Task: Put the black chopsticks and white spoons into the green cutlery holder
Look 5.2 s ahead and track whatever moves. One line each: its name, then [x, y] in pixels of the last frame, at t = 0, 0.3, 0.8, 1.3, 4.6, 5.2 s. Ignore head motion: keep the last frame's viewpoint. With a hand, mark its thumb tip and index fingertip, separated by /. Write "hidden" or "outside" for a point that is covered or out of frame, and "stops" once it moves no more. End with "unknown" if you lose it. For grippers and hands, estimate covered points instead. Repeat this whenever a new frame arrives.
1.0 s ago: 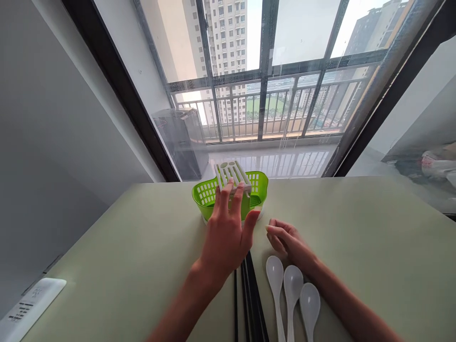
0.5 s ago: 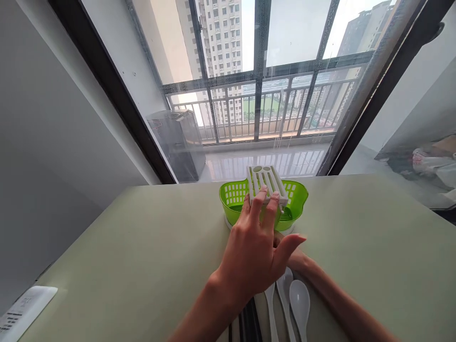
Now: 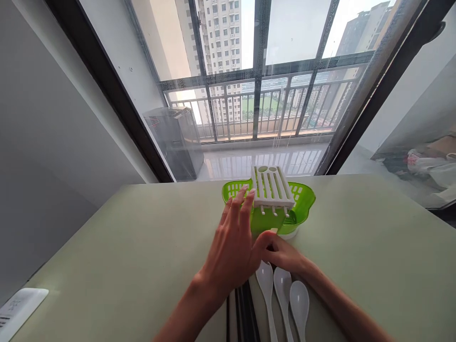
pair of black chopsticks: [252, 309] [252, 309] [252, 309] [252, 309] [252, 309] [206, 299]
left hand: [274, 231]/[259, 194] [249, 231]/[245, 206] [207, 221]/[215, 219] [213, 219]/[218, 225] [219, 228]/[226, 232] [219, 228]/[226, 233]
right hand: [250, 254]/[266, 260] [250, 252]/[268, 260] [249, 250]/[268, 259] [251, 241]/[268, 254] unknown

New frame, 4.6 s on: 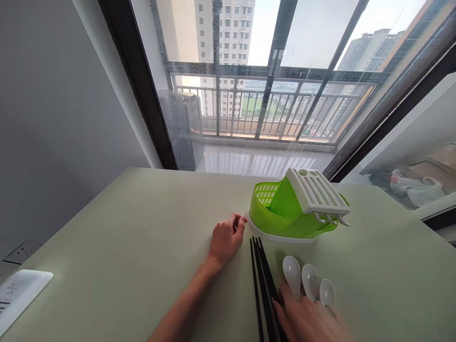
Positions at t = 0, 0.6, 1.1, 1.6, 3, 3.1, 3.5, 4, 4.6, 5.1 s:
pair of black chopsticks: [271, 285] [271, 285] [272, 285] [272, 284] [269, 278] [270, 278] [273, 281] [274, 282] [266, 277] [289, 239]
left hand: [244, 219]/[248, 224] [244, 219]/[247, 225] [244, 219]/[248, 225] [244, 219]/[247, 225] [266, 240]/[261, 252] [266, 240]/[262, 252] [271, 246]/[265, 255] [270, 246]/[264, 255] [266, 254]/[258, 264] [275, 256]/[282, 263]

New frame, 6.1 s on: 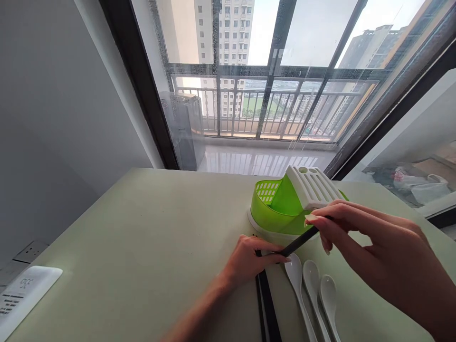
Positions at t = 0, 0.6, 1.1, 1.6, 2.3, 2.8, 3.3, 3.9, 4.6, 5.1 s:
pair of black chopsticks: [300, 240] [301, 239] [298, 237] [316, 161] [274, 179] [277, 177] stops
pair of black chopsticks: [269, 304] [269, 304] [269, 304] [269, 304] [269, 304] [269, 304] [269, 304] [264, 277] [261, 261] [263, 261]
left hand: [290, 262]/[291, 253] [287, 261]/[289, 255] [286, 259]/[285, 254] [263, 225]/[259, 230] [243, 214]/[247, 230] [243, 214]/[245, 231] [240, 212]/[241, 228] [243, 214]/[242, 230] stops
right hand: [318, 225]/[315, 233] [320, 224]/[316, 231] [323, 222]/[323, 230] [380, 82]/[373, 116] [281, 146]/[284, 155] [290, 143]/[291, 139] [277, 259]/[282, 270] unknown

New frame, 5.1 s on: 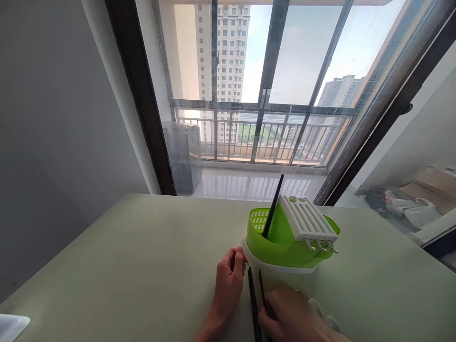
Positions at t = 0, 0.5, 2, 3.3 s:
pair of black chopsticks: [264, 302] [270, 293] [267, 317] [267, 205]
left hand: [245, 247]/[244, 266] [259, 264]/[265, 279] [263, 279]/[258, 292] [217, 243]/[217, 262]
right hand: [266, 310]/[272, 327] [263, 288]/[271, 312] [250, 251]/[265, 271] [279, 162]/[282, 168]

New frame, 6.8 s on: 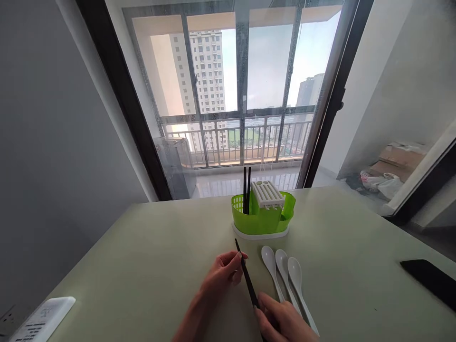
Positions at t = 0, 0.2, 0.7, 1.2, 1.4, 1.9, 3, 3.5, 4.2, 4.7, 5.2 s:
pair of black chopsticks: [249, 283] [248, 286] [253, 292] [254, 296] [255, 296] [257, 285] [219, 182] [237, 189] [242, 190] stops
left hand: [239, 253]/[248, 261] [241, 255]/[247, 263] [238, 251]/[243, 254] [237, 251]/[242, 252] [238, 251]/[243, 253] [238, 252]/[241, 250] [213, 167]/[207, 165] [243, 183]/[236, 179] [217, 191]/[211, 185] [202, 213]/[202, 209] [217, 230]/[220, 225]
right hand: [251, 311]/[266, 324] [250, 314]/[265, 327] [255, 301]/[260, 328] [256, 307]/[257, 334] [257, 307]/[261, 338] [262, 305]/[259, 321] [327, 292]/[316, 281] [328, 298]/[316, 289] [327, 301]/[315, 290] [328, 308]/[319, 303] [311, 313]/[316, 322]

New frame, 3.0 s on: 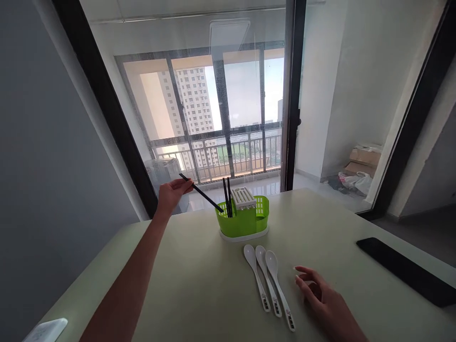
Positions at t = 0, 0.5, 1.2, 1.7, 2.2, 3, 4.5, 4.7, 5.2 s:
pair of black chopsticks: [201, 193] [219, 198] [224, 199] stops
white spoon: [278, 286] [278, 286] [278, 286] [278, 286] [278, 286] [281, 289] [266, 279] [237, 239] [219, 209]
left hand: [194, 181]/[191, 180] [223, 192]/[218, 190] [203, 203]/[199, 198] [192, 225]/[193, 221] [206, 239]/[209, 234] [207, 240]/[212, 238] [251, 258]/[255, 257] [221, 223]/[223, 219] [210, 205]/[212, 200]
right hand: [297, 275]/[293, 271] [297, 280]/[292, 277] [297, 283]/[291, 278] [296, 288]/[293, 288] [286, 296]/[293, 306] [282, 297]/[293, 309] [278, 312]/[283, 318] [284, 306]/[282, 298] [281, 310]/[279, 301]

